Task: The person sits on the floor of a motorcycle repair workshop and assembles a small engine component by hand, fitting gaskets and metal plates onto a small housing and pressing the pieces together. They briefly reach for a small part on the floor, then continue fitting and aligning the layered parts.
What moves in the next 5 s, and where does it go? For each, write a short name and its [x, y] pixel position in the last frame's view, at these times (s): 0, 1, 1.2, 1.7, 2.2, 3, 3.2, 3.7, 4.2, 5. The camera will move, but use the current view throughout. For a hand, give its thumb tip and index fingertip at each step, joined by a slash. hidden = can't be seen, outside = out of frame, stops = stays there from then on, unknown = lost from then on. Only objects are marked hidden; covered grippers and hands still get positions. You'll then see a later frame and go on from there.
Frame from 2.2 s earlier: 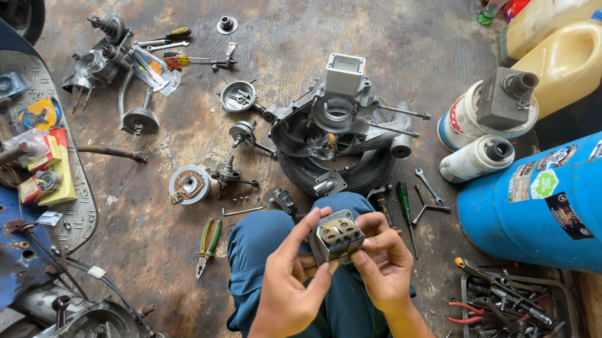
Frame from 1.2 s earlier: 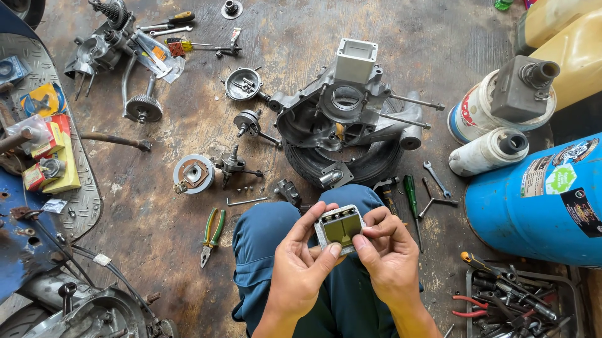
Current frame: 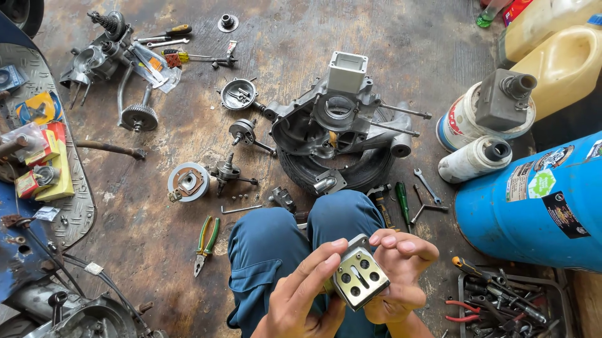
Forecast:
metal reed valve housing: [357, 273] [355, 265] [353, 265] [353, 266] [352, 264] [351, 265] [352, 265] [338, 247] [333, 236] [323, 246]
left hand: [341, 291]/[336, 257] [341, 288]/[335, 247] [342, 289]/[334, 248] [340, 290]/[333, 249] [338, 287]/[333, 245] [338, 288]/[331, 249] [337, 287]/[331, 249] [336, 281]/[318, 226] [327, 255]/[317, 219] [317, 266]/[311, 231]
right hand: [364, 278]/[383, 292] [353, 287]/[367, 301] [350, 285]/[367, 302] [359, 276]/[375, 294] [359, 280]/[368, 298] [363, 279]/[372, 293] [362, 278]/[373, 295] [352, 263]/[394, 241] [349, 244]/[352, 208] [340, 252]/[343, 222]

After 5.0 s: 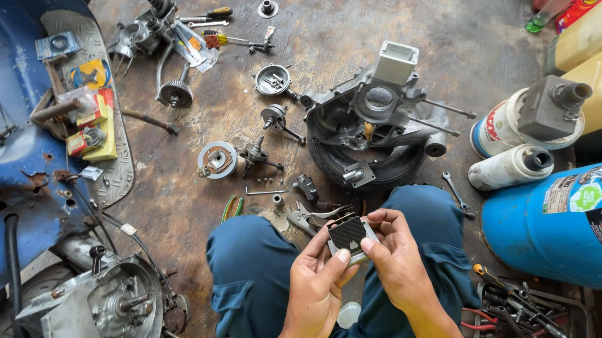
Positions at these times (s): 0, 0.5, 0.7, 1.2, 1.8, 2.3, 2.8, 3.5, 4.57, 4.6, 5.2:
metal reed valve housing: [350, 238] [341, 262] [335, 259] [322, 250] [315, 245] [298, 266] [293, 277] [298, 280] [268, 272] [256, 267] [176, 201]
black carbon reed petal sheet: [348, 235] [339, 260] [333, 258] [320, 257] [311, 250] [295, 270] [288, 283] [292, 285] [263, 274] [251, 268] [174, 204]
left hand: [344, 256]/[338, 223] [335, 285]/[321, 242] [333, 286]/[310, 244] [330, 279]/[294, 241] [323, 279]/[277, 236] [310, 300]/[275, 242] [302, 298]/[285, 287] [308, 300]/[298, 297] [273, 288]/[264, 286] [265, 286]/[254, 284] [184, 208]/[174, 205]
right hand: [367, 247]/[370, 218] [362, 274]/[355, 235] [355, 267]/[350, 246] [343, 257]/[337, 243] [333, 246]/[329, 239] [310, 255]/[313, 253] [303, 264]/[304, 265] [307, 267]/[308, 267] [307, 200]/[297, 218] [307, 192]/[297, 209] [240, 172]/[235, 162]

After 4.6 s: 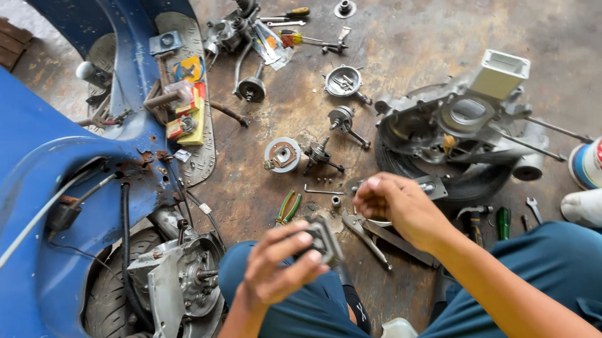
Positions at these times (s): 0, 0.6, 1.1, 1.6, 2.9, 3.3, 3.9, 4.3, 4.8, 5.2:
metal reed valve housing: [320, 242] [248, 174] [256, 184] [259, 182] [329, 248] [336, 254] [419, 260] [441, 264] [449, 262] [451, 260]
perforated brass stopper plate: [270, 165] [270, 165] hidden hidden [357, 258] [359, 252] [498, 265] [503, 276] [519, 279] [510, 274]
black carbon reed petal sheet: [315, 242] [246, 176] [254, 186] [257, 184] hidden hidden [415, 260] [429, 260] [445, 261] [445, 262]
left hand: [325, 261]/[318, 256] [254, 181]/[246, 177] [262, 189]/[254, 186] [265, 187]/[257, 184] [353, 271]/[343, 263] [348, 274]/[337, 267] [419, 283]/[416, 273] [450, 286]/[451, 277] [450, 284]/[453, 275] [452, 281]/[458, 275]
right hand: [373, 181]/[360, 196] [302, 156]/[298, 146] [280, 167]/[269, 171] [286, 156]/[266, 152] [364, 275]/[381, 241] [365, 271]/[364, 246] [469, 287]/[498, 260] [477, 296]/[514, 274] [481, 297]/[540, 284] [476, 292]/[532, 280]

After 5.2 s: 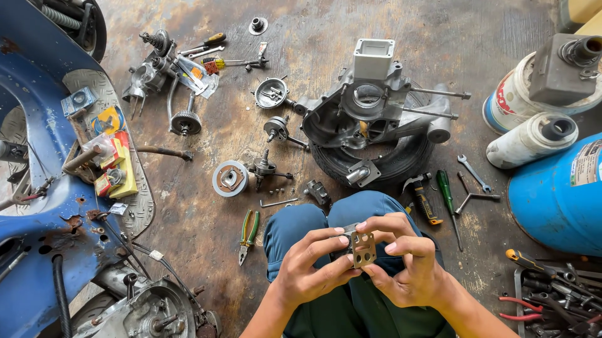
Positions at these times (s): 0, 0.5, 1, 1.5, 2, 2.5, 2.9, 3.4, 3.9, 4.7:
perforated brass stopper plate: [363, 249] [383, 235] [370, 243] [357, 247] [354, 248] [354, 249] [353, 248] [355, 247] [354, 250] [350, 248]
left hand: [358, 264]/[354, 258] [356, 265]/[343, 264] [356, 265]/[344, 262] [357, 262]/[344, 263] [357, 261]/[347, 263] [357, 260]/[347, 265] [357, 261]/[346, 264] [355, 264]/[334, 261] [352, 264]/[329, 256] [355, 264]/[327, 253]
right hand: [367, 269]/[392, 247] [384, 256]/[412, 220] [374, 264]/[402, 239] [366, 262]/[382, 238] [363, 265]/[366, 254] [363, 267]/[362, 253] [363, 264]/[363, 250] [361, 262]/[362, 247] [357, 269]/[356, 246] [362, 268]/[348, 245]

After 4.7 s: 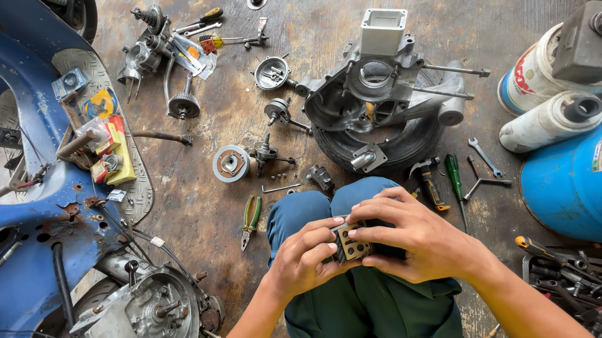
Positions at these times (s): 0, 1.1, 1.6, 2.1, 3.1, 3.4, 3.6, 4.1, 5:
perforated brass stopper plate: [354, 241] [354, 213] [355, 213] [392, 186] hidden hidden hidden hidden hidden
black carbon reed petal sheet: hidden [340, 241] [336, 243] [334, 244] [334, 229] [338, 234] [336, 224] [339, 213] [333, 210]
left hand: [359, 257]/[330, 246] [350, 252]/[327, 227] [350, 255]/[333, 231] [352, 261]/[329, 217] [335, 251]/[326, 202] [337, 224]/[338, 221] [305, 184]/[308, 192] [302, 214]/[313, 207] [337, 226]/[330, 239]
right hand: [366, 262]/[352, 239] [362, 234]/[362, 207] [361, 235]/[366, 212] [416, 195]/[379, 173] [357, 225]/[358, 233] [354, 229]/[355, 236] [355, 223]/[355, 232] [356, 214]/[357, 223] [352, 215]/[352, 219]

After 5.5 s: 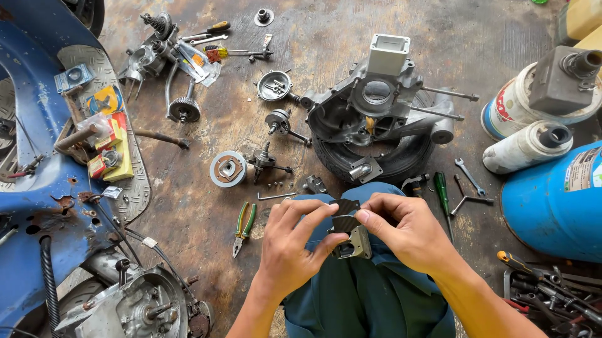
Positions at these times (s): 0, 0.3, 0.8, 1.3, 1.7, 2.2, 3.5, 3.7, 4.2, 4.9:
perforated brass stopper plate: hidden hidden hidden hidden hidden hidden hidden [405, 221] [391, 227] [341, 234]
black carbon reed petal sheet: [345, 215] [341, 220] [355, 205] [367, 200] [368, 200] [361, 210] [343, 241] [342, 243] [342, 242] hidden
left hand: [345, 234]/[335, 206] [346, 239]/[330, 202] [340, 247]/[327, 203] [336, 252]/[335, 241] [333, 253]/[337, 253] [333, 263]/[324, 243] [345, 257]/[329, 221] [342, 258]/[332, 221] [343, 256]/[331, 218] [326, 236]/[320, 200]
right hand: [363, 217]/[361, 224] [359, 221]/[358, 229] [373, 210]/[370, 214] [384, 204]/[381, 207] [384, 205]/[382, 207] [378, 216]/[376, 217] [371, 237]/[365, 241] [406, 239]/[391, 201] [388, 256]/[395, 208] [338, 254]/[344, 217]

